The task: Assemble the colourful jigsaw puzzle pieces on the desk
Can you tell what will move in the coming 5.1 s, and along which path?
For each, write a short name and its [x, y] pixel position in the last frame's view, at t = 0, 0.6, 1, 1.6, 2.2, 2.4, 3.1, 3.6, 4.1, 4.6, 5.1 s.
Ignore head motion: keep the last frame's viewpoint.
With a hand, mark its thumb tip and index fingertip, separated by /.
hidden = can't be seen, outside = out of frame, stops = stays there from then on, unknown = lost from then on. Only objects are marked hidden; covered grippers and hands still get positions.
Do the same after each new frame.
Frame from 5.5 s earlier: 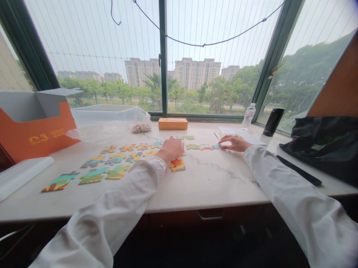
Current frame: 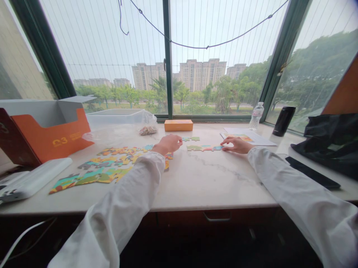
green and blue puzzle piece: [186, 138] [186, 138] [186, 138] [186, 138] [187, 141] [187, 141] [187, 140] [194, 139] [221, 139] [224, 146] [223, 146]
left hand: [182, 144]/[181, 145] [181, 148]/[183, 148] [179, 146]/[181, 144] [178, 147]/[178, 145] [181, 147]/[180, 145] [181, 147]/[181, 144] [180, 145]/[179, 143] [189, 143]/[188, 138] [203, 153]/[205, 148] [201, 153]/[203, 150] [201, 154]/[203, 151]
right hand: [222, 149]/[221, 147] [215, 150]/[214, 148] [216, 147]/[214, 145] [188, 140]/[190, 137] [184, 144]/[186, 138] [183, 144]/[186, 138] [183, 143]/[188, 139] [195, 145]/[195, 137] [222, 145]/[220, 138] [223, 151]/[218, 147] [223, 151]/[218, 146]

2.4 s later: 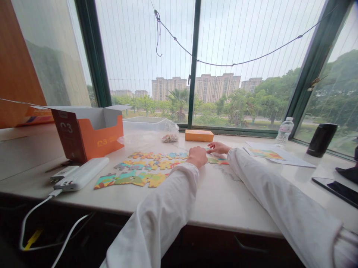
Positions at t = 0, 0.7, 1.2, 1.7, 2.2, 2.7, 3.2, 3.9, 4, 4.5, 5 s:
green and blue puzzle piece: [209, 151] [209, 150] [219, 150] [249, 153] [253, 161] [251, 161] [249, 162] [249, 162] [249, 162] [249, 162] [245, 162]
left hand: [206, 157]/[204, 154] [205, 155]/[202, 153] [216, 153]/[213, 148] [231, 166]/[232, 161] [229, 166]/[230, 162] [229, 166]/[230, 163] [228, 166]/[230, 163] [225, 164]/[226, 162] [225, 163]/[225, 161] [223, 163]/[224, 162] [219, 162]/[217, 159]
right hand: [205, 154]/[207, 148] [205, 153]/[210, 150] [220, 156]/[220, 148] [251, 159]/[247, 151] [252, 165]/[246, 161] [252, 165]/[245, 160] [246, 161]/[245, 161] [246, 162]/[244, 161] [246, 162]/[244, 160] [248, 161]/[245, 160] [231, 156]/[231, 154]

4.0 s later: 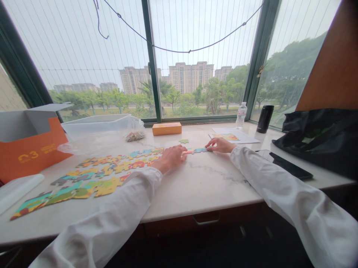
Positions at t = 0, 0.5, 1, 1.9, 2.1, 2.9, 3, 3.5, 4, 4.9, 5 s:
green puzzle piece: [184, 141] [184, 141] [184, 141] [184, 143] [184, 143] [183, 141] [184, 141] [217, 146] stops
left hand: [186, 155]/[187, 153] [184, 155]/[186, 154] [181, 154]/[181, 152] [182, 153]/[184, 150] [182, 153]/[184, 151] [182, 152]/[183, 151] stops
right hand: [207, 149]/[206, 148] [208, 149]/[207, 148] [195, 146]/[196, 144] [185, 146]/[186, 143] [183, 146]/[186, 142] [183, 141]/[184, 137] [185, 138]/[187, 135] [217, 144]/[216, 143] [213, 147]/[216, 146] [215, 147]/[214, 143] [215, 145]/[213, 141]

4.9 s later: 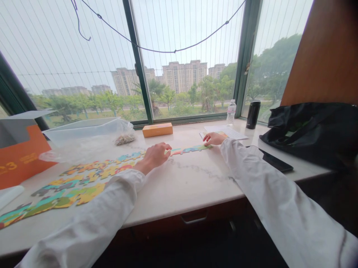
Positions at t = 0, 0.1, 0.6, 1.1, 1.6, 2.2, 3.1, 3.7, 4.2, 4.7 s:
green and orange puzzle piece: hidden hidden hidden [152, 154] [152, 155] [161, 147] [207, 147] [212, 150] stops
left hand: [170, 151]/[171, 151] [170, 151]/[171, 151] [154, 148]/[154, 148] unknown
right hand: [205, 146]/[204, 142] [205, 144]/[203, 140] [204, 145]/[202, 141] [198, 147]/[197, 145] [182, 145]/[184, 146] [163, 153]/[163, 144] [213, 150]/[206, 144] [217, 154]/[209, 147] [212, 147]/[212, 143] [212, 149]/[212, 146]

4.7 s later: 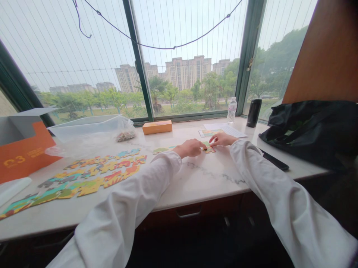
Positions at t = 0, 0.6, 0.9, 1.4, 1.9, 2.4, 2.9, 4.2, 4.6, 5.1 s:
blue puzzle piece: [135, 151] [135, 151] [135, 152] [135, 152] [135, 153] [133, 150] [142, 142] [194, 140] [196, 145] [199, 146]
left hand: [199, 150]/[207, 150] [196, 146]/[205, 144] [176, 134]/[182, 133] [135, 153]/[135, 148] [135, 158]/[137, 151] [136, 159]/[139, 144] [140, 139]/[138, 131] [191, 147]/[190, 138] [195, 152]/[192, 144] [197, 150]/[192, 142]
right hand: [209, 147]/[210, 144] [209, 141]/[209, 139] [208, 140]/[208, 139] [205, 140]/[205, 140] [175, 146]/[175, 146] [138, 147]/[142, 147] [146, 142]/[151, 142] [200, 144]/[202, 145] [197, 143]/[198, 144] [197, 143]/[194, 144]

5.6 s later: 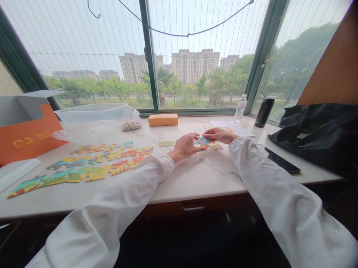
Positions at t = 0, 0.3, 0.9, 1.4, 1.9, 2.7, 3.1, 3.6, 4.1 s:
blue puzzle piece: [203, 141] [202, 140] [206, 141] [205, 143] [205, 142] [207, 146] stops
left hand: [206, 149]/[200, 137] [202, 148]/[197, 137] [206, 150]/[202, 141] [202, 149]/[202, 142] [198, 141]/[200, 139] [202, 151]/[207, 151] stops
right hand: [203, 137]/[203, 139] [203, 137]/[204, 137] [203, 137]/[201, 140] [203, 138]/[201, 138] [203, 138]/[203, 138] [203, 142]/[203, 139] [206, 145]/[206, 142] stops

